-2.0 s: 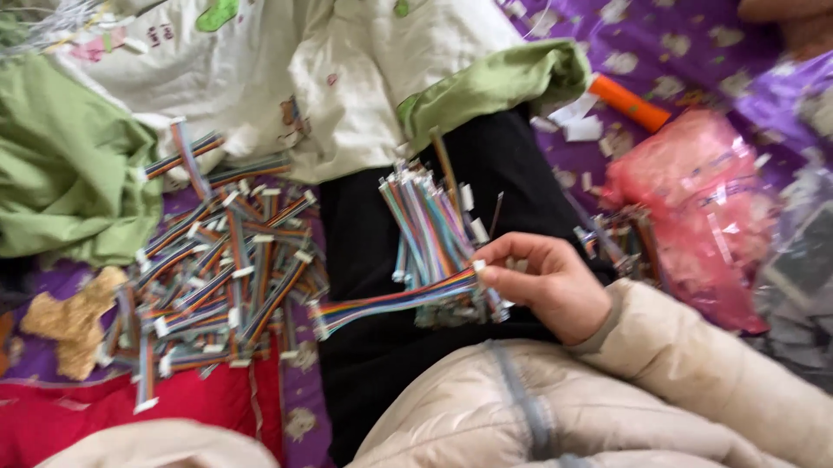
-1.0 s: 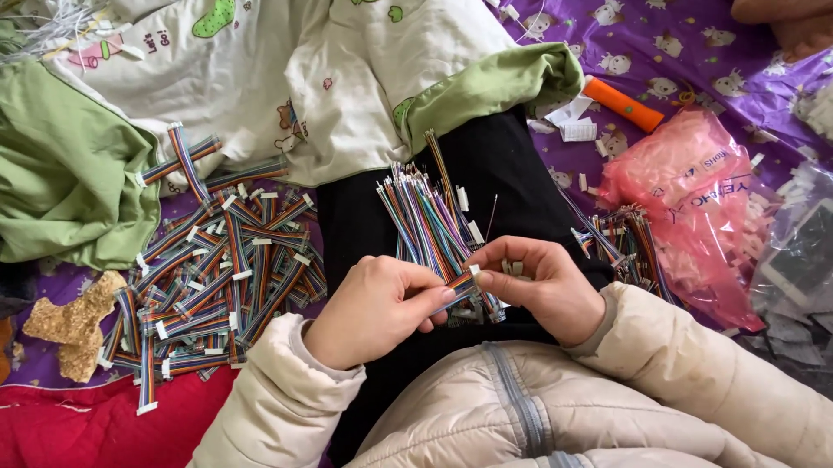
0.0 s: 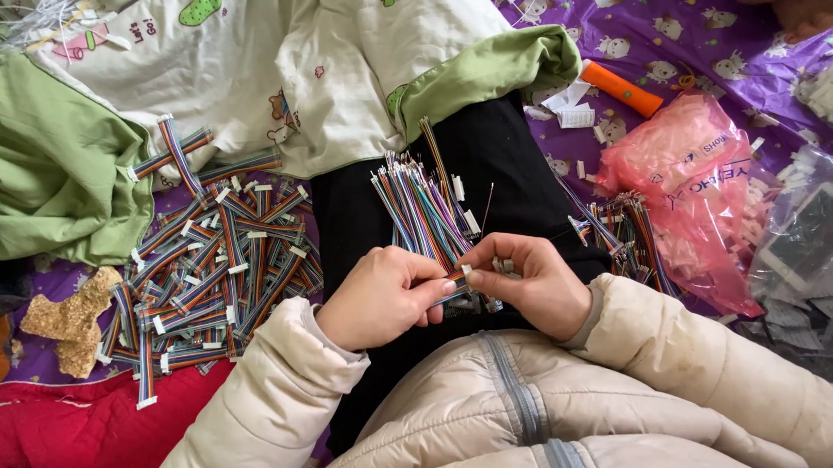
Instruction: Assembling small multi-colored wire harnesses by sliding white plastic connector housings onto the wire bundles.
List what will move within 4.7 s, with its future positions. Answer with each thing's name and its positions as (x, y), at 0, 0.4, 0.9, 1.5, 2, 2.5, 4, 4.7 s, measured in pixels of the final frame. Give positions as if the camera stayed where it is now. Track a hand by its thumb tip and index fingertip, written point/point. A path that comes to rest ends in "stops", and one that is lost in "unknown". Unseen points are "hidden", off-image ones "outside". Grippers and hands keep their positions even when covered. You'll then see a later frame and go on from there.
rainbow ribbon wire harness: (452, 285) (437, 272) (402, 278) (398, 265) (398, 267) (397, 267) hidden hidden
left hand: (440, 291)/(447, 312) (447, 279)/(440, 291) (463, 283)/(463, 276) (468, 258)/(458, 265) (461, 258)/(452, 264) (461, 265)/(458, 267) (489, 259)/(501, 269) (483, 242)/(499, 252)
right hand: (465, 280)/(461, 267) (471, 266)/(468, 254) (478, 254)/(471, 249) (489, 245)/(479, 241) (479, 249)/(471, 239) (478, 251)/(469, 244) (535, 273)/(528, 263) (515, 267)/(485, 277)

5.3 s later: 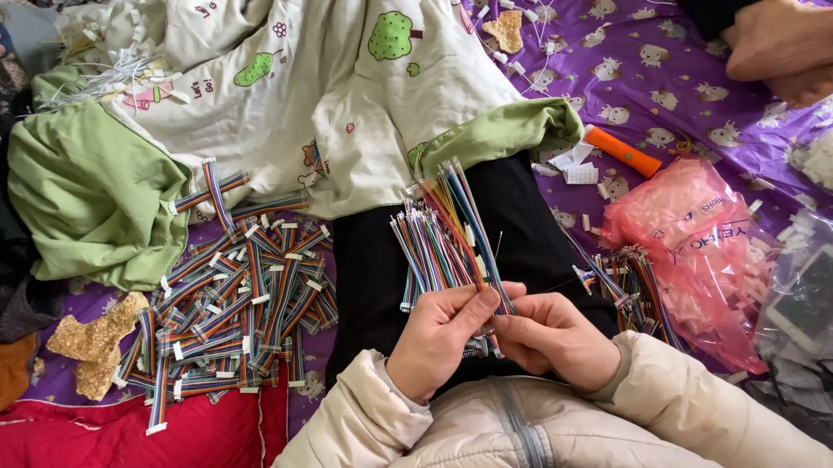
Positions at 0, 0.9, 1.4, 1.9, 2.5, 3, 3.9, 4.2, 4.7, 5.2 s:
rainbow ribbon wire harness: (476, 254) (453, 291) (456, 338) (454, 341) (453, 343) (450, 343) (452, 349) (452, 346) (463, 335) (461, 338)
left hand: (496, 300)/(519, 297) (434, 243)/(455, 237) (491, 309)/(501, 307) (491, 312)/(491, 309) (486, 309)/(487, 304) (482, 307)/(484, 305) (487, 313)/(489, 312) (489, 300)/(495, 304) (487, 298)/(496, 301) (489, 301)/(492, 309)
right hand: (503, 323)/(509, 349) (489, 358)/(471, 368) (496, 268)/(484, 291) (480, 280)/(493, 313) (494, 262)/(481, 298) (497, 269)/(482, 294) (475, 283)/(485, 318) (487, 269)/(478, 293) stops

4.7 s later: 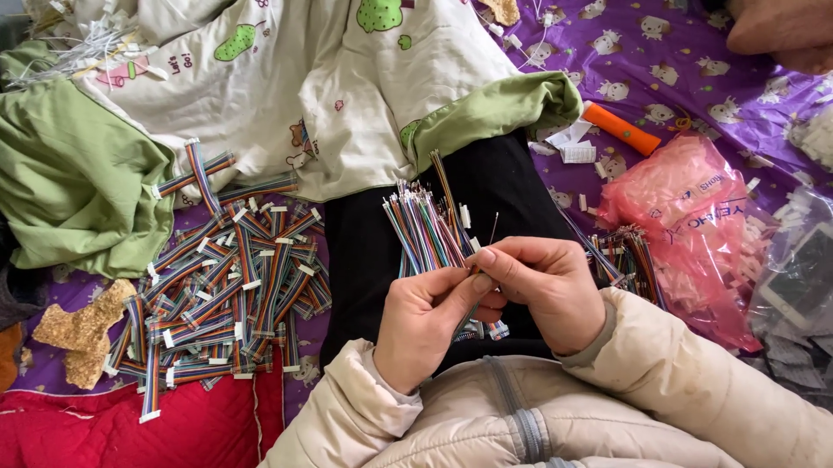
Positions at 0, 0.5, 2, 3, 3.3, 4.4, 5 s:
rainbow ribbon wire harness: (461, 320) (459, 323) (415, 336) (413, 339) (418, 341) (449, 313) (449, 314)
white plastic connector housing: hidden hidden (480, 292) (473, 295) stops
left hand: (485, 282)/(494, 285) (488, 284)/(491, 292) (464, 321)/(465, 327) (456, 323)/(457, 331) (456, 326)/(457, 333) (443, 329)/(445, 345) (445, 317)/(452, 340)
right hand: (485, 251)/(474, 267) (485, 253)/(478, 271) (494, 298)/(477, 289) (486, 308)/(479, 296) (484, 310)/(479, 300) (465, 318)/(465, 307) (468, 309)/(470, 298)

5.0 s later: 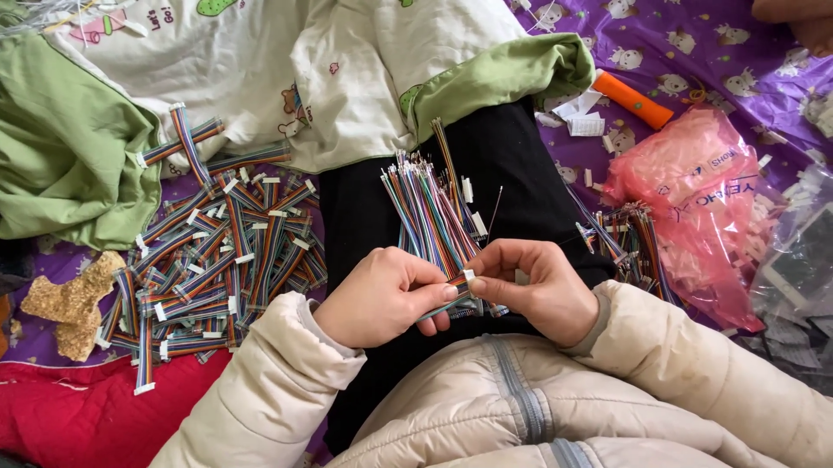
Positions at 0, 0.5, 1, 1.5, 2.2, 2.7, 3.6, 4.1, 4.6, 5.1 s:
rainbow ribbon wire harness: (449, 292) (440, 281) (364, 244) hidden hidden hidden hidden hidden hidden hidden
rainbow ribbon wire harness: hidden hidden hidden (484, 242) (451, 215) (449, 222) (451, 304) (451, 301) (453, 302) (437, 282)
white plastic connector housing: (469, 277) (472, 269) (375, 234) hidden hidden hidden hidden hidden hidden hidden
left hand: (445, 296)/(452, 320) (449, 294)/(442, 304) (365, 267)/(369, 257) (442, 294)/(448, 288) (503, 269)/(513, 247) (458, 231)/(481, 231) (484, 265)/(490, 259) (483, 260)/(488, 257) (489, 252)/(493, 258) (465, 236)/(475, 247)
right hand: (469, 288)/(471, 277) (478, 277)/(476, 266) (501, 255)/(498, 257) (513, 303)/(527, 307) (506, 282)/(501, 296) (495, 287)/(494, 300) (484, 226)/(462, 237) (471, 228)/(470, 247) (471, 227)/(468, 237) (502, 252)/(470, 202)

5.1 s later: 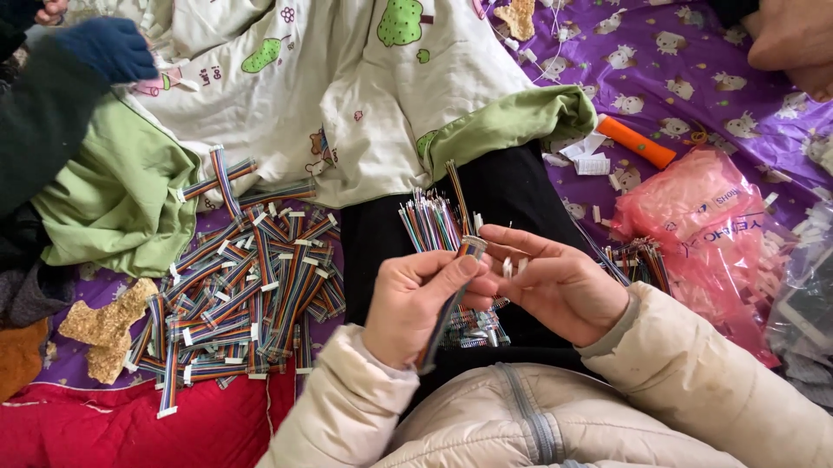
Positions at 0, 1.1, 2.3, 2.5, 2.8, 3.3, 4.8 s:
rainbow ribbon wire harness: (449, 306) (438, 341) (420, 344) (421, 347) (422, 348) (424, 344) (437, 340)
white plastic connector housing: (508, 268) (497, 300) (490, 299) (488, 299) (486, 296) (483, 306) (491, 295)
left hand: (475, 263)/(484, 274) (488, 320)/(490, 329) (473, 326)/(473, 336) (471, 328)/(471, 338) (473, 322)/(473, 333) (469, 319)/(471, 332) (464, 311)/(466, 327)
right hand: (510, 279)/(480, 232) (502, 306)/(487, 300) (502, 309)/(490, 298) (499, 310)/(488, 300) (496, 305)/(490, 295) (484, 316)/(481, 303) (496, 301)/(494, 297)

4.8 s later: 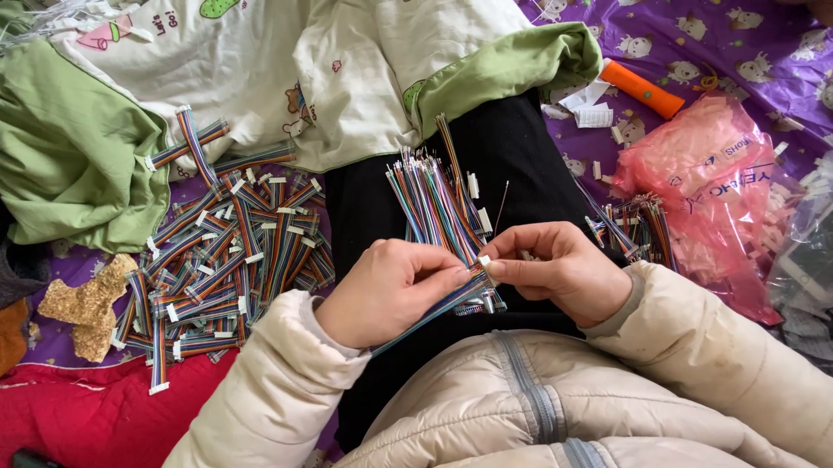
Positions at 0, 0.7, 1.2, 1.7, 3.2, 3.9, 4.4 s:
rainbow ribbon wire harness: (429, 312) (451, 283) (439, 270) (303, 244) hidden hidden hidden
rainbow ribbon wire harness: hidden hidden hidden hidden (450, 213) (435, 228) (441, 305)
white plastic connector housing: (485, 264) (477, 262) (471, 259) (316, 223) hidden hidden hidden
left hand: (457, 282)/(460, 297) (457, 285)/(464, 307) (457, 278)/(455, 288) (328, 247)/(323, 228) (477, 223)/(495, 226) (410, 165)/(433, 169) (484, 267)/(488, 267)
right hand: (491, 270)/(489, 265) (487, 272)/(485, 265) (477, 269)/(474, 260) (502, 251)/(506, 260) (489, 286)/(487, 313) (470, 313)/(472, 326) (490, 232)/(478, 242)

